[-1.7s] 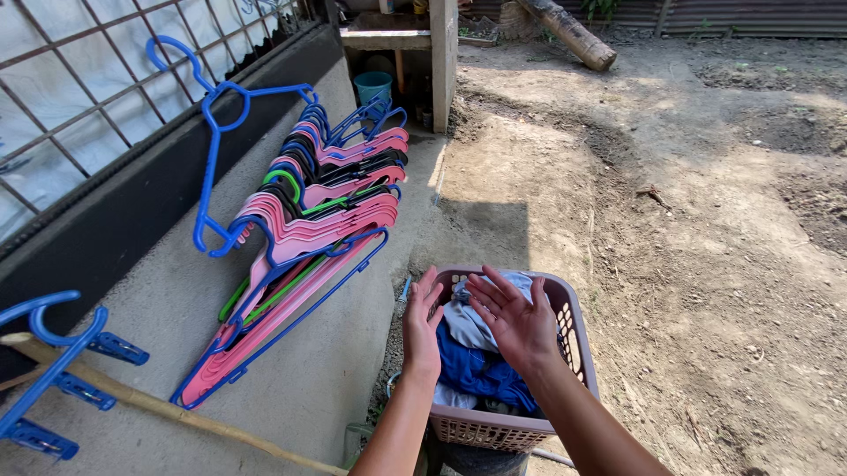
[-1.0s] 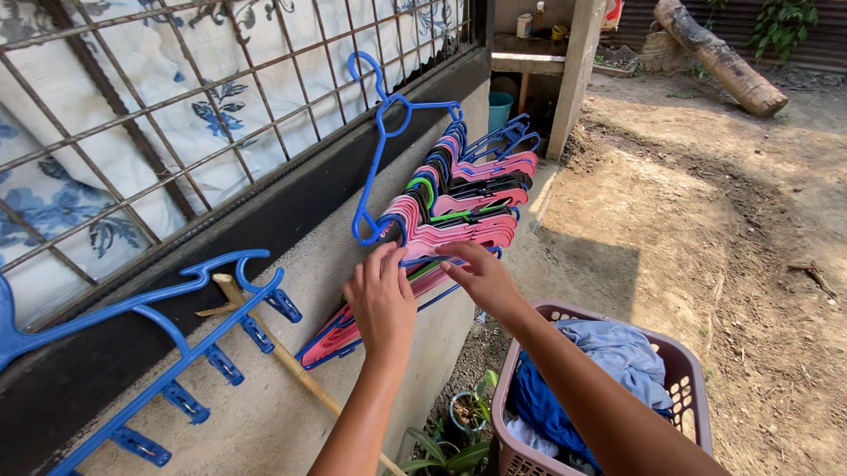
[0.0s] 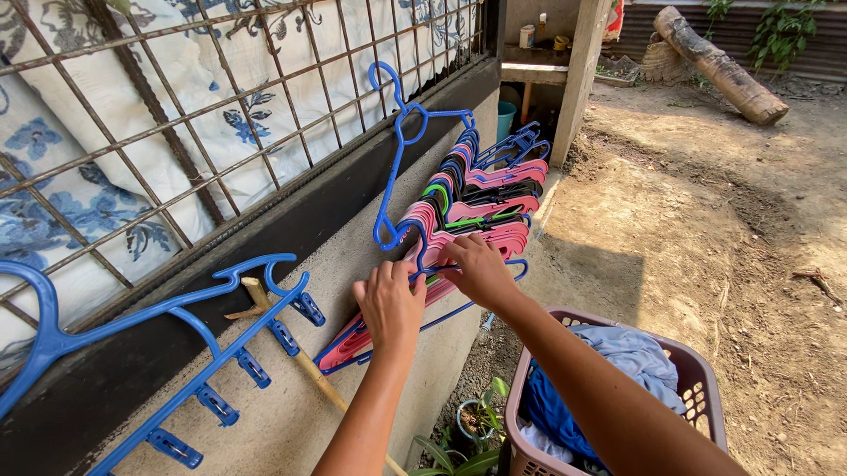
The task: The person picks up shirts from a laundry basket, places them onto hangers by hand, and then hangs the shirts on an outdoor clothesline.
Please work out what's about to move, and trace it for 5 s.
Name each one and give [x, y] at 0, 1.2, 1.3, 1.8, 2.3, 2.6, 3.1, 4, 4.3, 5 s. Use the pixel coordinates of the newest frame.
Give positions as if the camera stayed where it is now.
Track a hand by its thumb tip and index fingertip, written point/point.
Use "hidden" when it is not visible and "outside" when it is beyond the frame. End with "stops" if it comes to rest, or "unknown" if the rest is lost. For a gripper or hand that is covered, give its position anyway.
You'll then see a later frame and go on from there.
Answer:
dark blue plastic hanger: [429, 288] [677, 357] [696, 375] [730, 423] [664, 348] [695, 328] [745, 335] [704, 336] [738, 338] [727, 311]
white and grey jersey shirt: [627, 364] [627, 364] [627, 364] [653, 357] [684, 350] [696, 348] [684, 339] [703, 361] [711, 349] [732, 383]
left hand: [421, 274]/[410, 271] [624, 341]/[614, 318] [616, 354]/[609, 341] [614, 383]/[611, 381] [684, 356]/[691, 363] [599, 369]/[602, 342] [631, 314]/[621, 297] [655, 346]/[635, 331] [645, 265]/[663, 290] [651, 340]/[642, 326]
right hand: [439, 275]/[443, 262] [658, 345]/[667, 350] [675, 360]/[690, 378] [706, 406]/[710, 395] [680, 369]/[678, 367] [711, 343]/[694, 339] [712, 370]/[743, 361] [712, 336]/[705, 336] [705, 329]/[729, 339] [728, 313]/[723, 317]

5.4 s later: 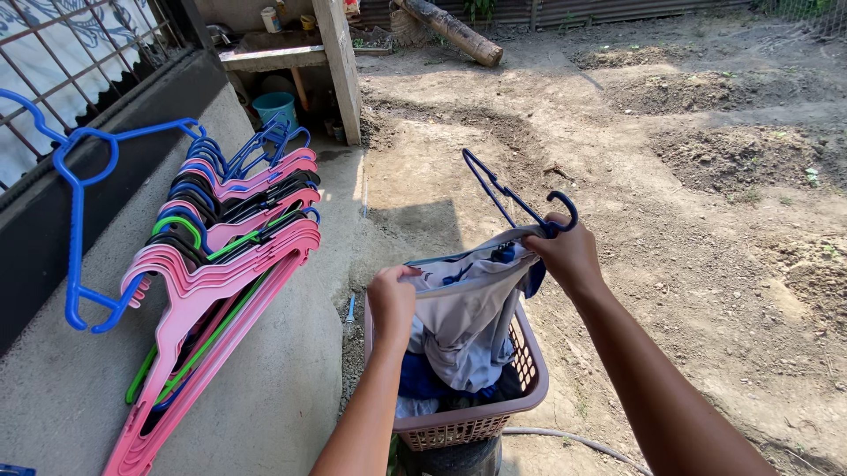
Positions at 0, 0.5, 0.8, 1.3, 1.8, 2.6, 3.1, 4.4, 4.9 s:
dark blue plastic hanger: [529, 225] [500, 229] [496, 258] [500, 281] [534, 211] [523, 256] [530, 260] [502, 278] [501, 272]
white and grey jersey shirt: [467, 311] [468, 319] [460, 319] [458, 301] [468, 274] [458, 306] [440, 324] [435, 332] [423, 338]
left hand: [401, 283]/[414, 271] [453, 286]/[435, 254] [455, 243]/[449, 243] [410, 202]/[427, 212] [382, 234]/[393, 215] [390, 269]/[417, 249] [394, 259]/[396, 248] [429, 265]/[425, 256] [439, 275]/[434, 268]
right hand: [527, 243]/[537, 244] [494, 244]/[500, 237] [467, 270]/[479, 250] [475, 279]/[478, 277] [515, 207]/[526, 201] [505, 253]/[512, 249] [524, 231]/[535, 264] [496, 245]/[506, 279] [487, 238]/[501, 239]

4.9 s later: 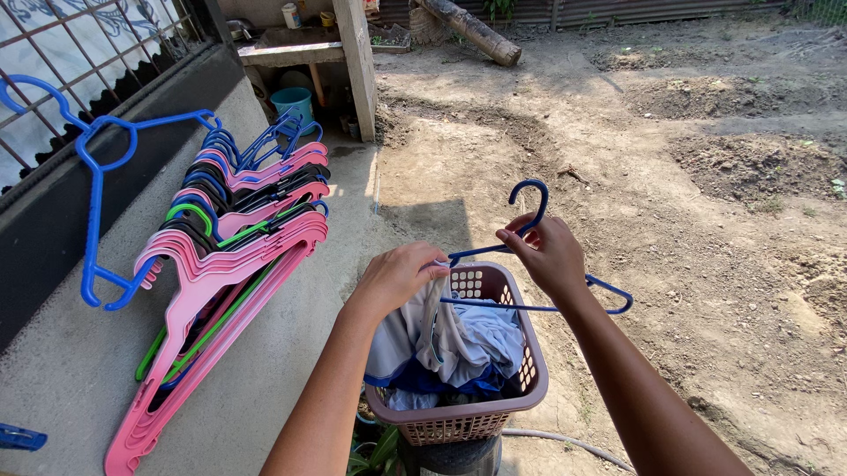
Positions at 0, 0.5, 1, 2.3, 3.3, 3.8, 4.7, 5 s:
dark blue plastic hanger: [510, 268] [502, 204] [518, 201] [478, 248] [453, 245] [441, 274] [455, 262] [441, 235]
white and grey jersey shirt: [430, 331] [419, 306] [424, 309] [455, 327] [442, 328] [439, 326] [445, 315] [453, 294]
left hand: [448, 269]/[443, 262] [442, 234]/[431, 230] [454, 236]/[444, 232] [395, 247]/[390, 260] [429, 239]/[427, 229] [419, 271]/[418, 257] [437, 257]/[438, 240] [419, 226]/[415, 214]
right hand: [498, 234]/[512, 236] [449, 323]/[432, 310] [451, 326]/[454, 319] [563, 249]/[542, 261] [498, 301]/[530, 260] [568, 283]/[560, 281] [532, 259]/[535, 258] [559, 224]/[545, 211]

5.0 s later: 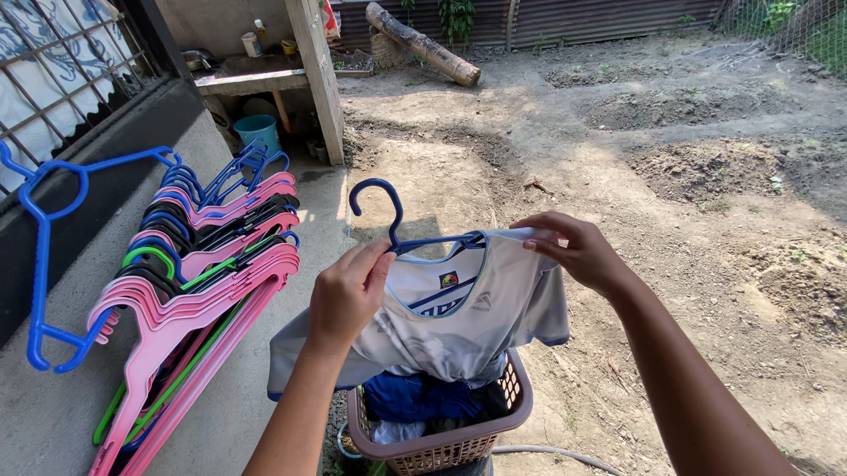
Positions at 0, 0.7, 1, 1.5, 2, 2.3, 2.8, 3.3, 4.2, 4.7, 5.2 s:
dark blue plastic hanger: [413, 262] [437, 244] [477, 213] [571, 88] [541, 151] [571, 155] [809, 175] outside outside outside hidden
white and grey jersey shirt: [430, 320] [439, 318] [459, 301] [508, 262] [508, 293] [535, 292] [666, 325] outside outside outside outside
left hand: [391, 256]/[385, 244] [418, 235]/[412, 227] [431, 269]/[407, 182] [330, 188]/[351, 145] [441, 177]/[421, 175] [468, 187]/[452, 178] [649, 168]/[635, 159] outside outside outside outside
right hand: [526, 242]/[511, 230] [497, 235]/[481, 217] [500, 198]/[491, 193] [616, 67]/[602, 61] [575, 135]/[566, 123] [611, 141]/[604, 128] outside outside outside unknown

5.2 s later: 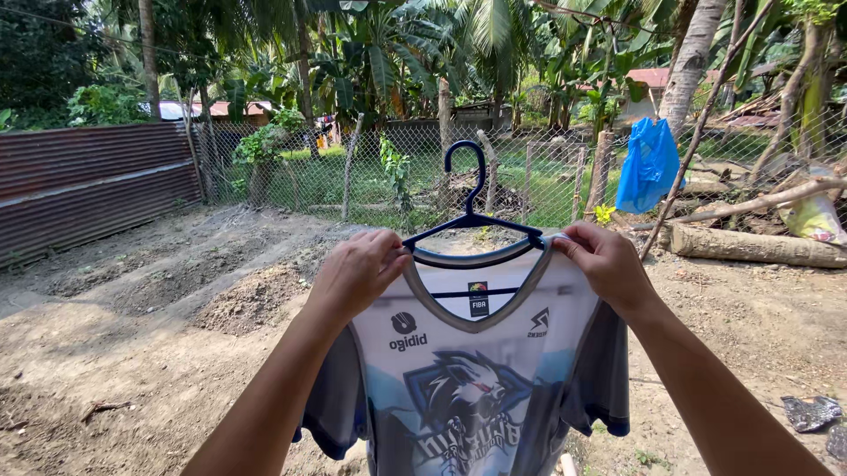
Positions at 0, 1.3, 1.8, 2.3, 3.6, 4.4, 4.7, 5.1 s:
dark blue plastic hanger: [472, 238] outside outside outside [584, 68] [586, 73] [580, 77] [583, 82]
white and grey jersey shirt: [466, 370] [551, 174] [567, 165] [573, 172] [566, 215] [557, 228] [555, 233] [561, 242]
left hand: [412, 259]/[395, 251] outside outside outside [568, 12]/outside [526, 99]/[550, 53] [523, 88]/[534, 75] [516, 99]/[520, 99]
right hand: [556, 242]/[557, 241] outside outside outside [647, 87]/[661, 91] [632, 93]/[638, 81] [627, 95]/[634, 83] [635, 98]/[640, 85]

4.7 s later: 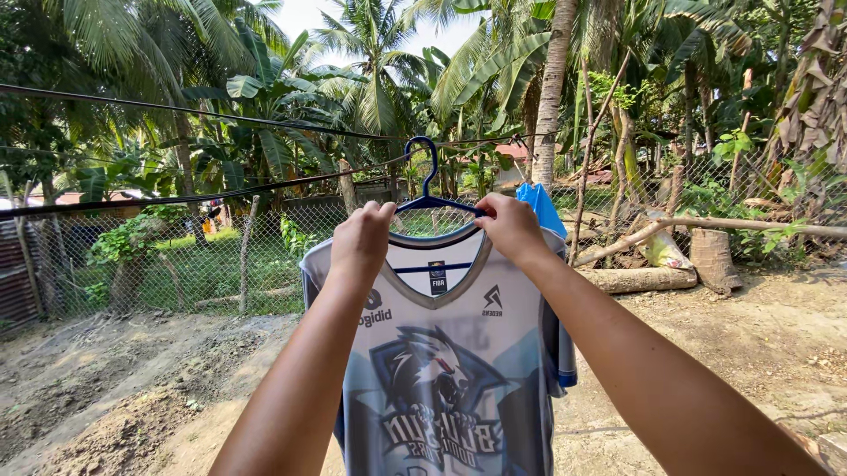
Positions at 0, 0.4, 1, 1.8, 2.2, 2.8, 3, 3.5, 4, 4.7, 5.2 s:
white and grey jersey shirt: [437, 360] [444, 367] [450, 391] [450, 391] [450, 391] [450, 391] [448, 388] [441, 379] [447, 387] [452, 379] [432, 379]
left hand: [380, 221]/[389, 208] [376, 229]/[380, 227] [395, 262]/[381, 204] [347, 381]/[308, 321] [399, 324]/[367, 262] [357, 268]/[340, 232] [323, 259]/[324, 221] [340, 248]/[330, 245] [339, 259]/[322, 246] [308, 328]/[306, 326] [348, 402]/[335, 388]
right hand: [475, 220]/[478, 209] [481, 221]/[483, 209] [479, 248]/[478, 198] [470, 325]/[477, 269] [480, 309]/[487, 254] [509, 260]/[527, 219] [516, 250]/[534, 216] [531, 241]/[539, 234] [531, 242]/[543, 233] [566, 282]/[563, 281] [523, 385]/[528, 374]

